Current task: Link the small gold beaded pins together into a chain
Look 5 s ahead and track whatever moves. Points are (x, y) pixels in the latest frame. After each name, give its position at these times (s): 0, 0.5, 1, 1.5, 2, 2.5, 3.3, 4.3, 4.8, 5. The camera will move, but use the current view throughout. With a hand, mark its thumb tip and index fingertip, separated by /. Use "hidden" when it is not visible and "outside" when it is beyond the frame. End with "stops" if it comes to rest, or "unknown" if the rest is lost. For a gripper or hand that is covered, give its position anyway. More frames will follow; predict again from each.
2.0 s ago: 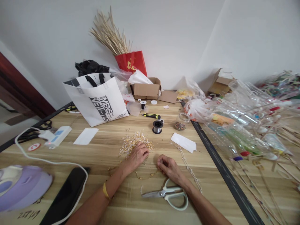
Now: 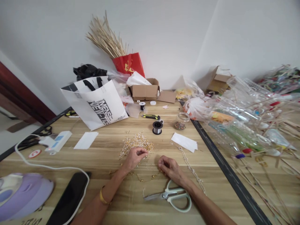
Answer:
small gold beaded pin: (148, 153) (147, 154) (148, 154) (150, 155) (153, 157) (157, 160) stops
left hand: (148, 154)/(148, 154) (147, 154)/(148, 156) (148, 154)/(148, 155) (150, 156)/(149, 157) (152, 157)/(153, 157) (156, 162)/(157, 162) stops

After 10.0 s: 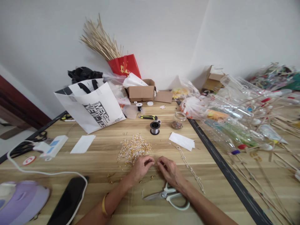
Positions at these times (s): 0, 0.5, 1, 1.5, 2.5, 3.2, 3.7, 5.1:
left hand: (154, 162)/(156, 164) (155, 163)/(156, 166) (155, 161)/(156, 164) (156, 163)/(156, 165) (156, 164)/(156, 167) (155, 163)/(155, 166) (146, 153)/(149, 154) (157, 170)/(159, 168)

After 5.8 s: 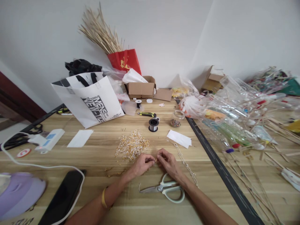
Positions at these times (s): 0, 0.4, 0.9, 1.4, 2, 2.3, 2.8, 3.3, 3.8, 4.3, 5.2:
left hand: (155, 163)/(156, 165) (155, 163)/(156, 165) (156, 165)/(157, 165) (156, 167)/(157, 166) (156, 157)/(154, 164) (156, 157)/(152, 163) (154, 157)/(152, 163) (144, 148)/(144, 150) (138, 153)/(140, 153) (139, 149)/(140, 151) (144, 153)/(144, 156)
right hand: (157, 155)/(158, 159) (157, 155)/(159, 159) (157, 156)/(158, 159) (157, 156)/(158, 160) (156, 158)/(157, 162) stops

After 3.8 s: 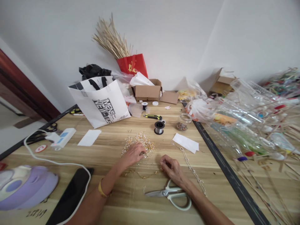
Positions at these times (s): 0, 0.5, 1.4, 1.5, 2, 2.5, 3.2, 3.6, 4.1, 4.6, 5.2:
left hand: (144, 155)/(145, 155) (145, 151)/(145, 153) (150, 156)/(149, 159) (149, 155)/(148, 159) (144, 154)/(145, 157) (146, 163)/(146, 167) (142, 153)/(142, 155) (137, 161)/(139, 163) (140, 160)/(142, 162) (146, 158)/(146, 161) (145, 156)/(146, 160)

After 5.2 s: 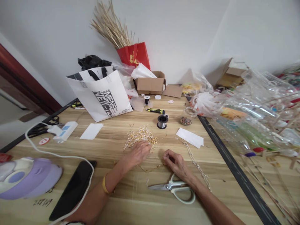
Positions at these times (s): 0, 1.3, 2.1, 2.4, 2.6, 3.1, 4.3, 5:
left hand: (148, 150)/(149, 154) (140, 146)/(140, 150) (138, 147)/(139, 151) (137, 147)/(139, 150) (138, 146)/(136, 151) (140, 147)/(145, 146) (144, 144)/(145, 146) (145, 143)/(146, 144)

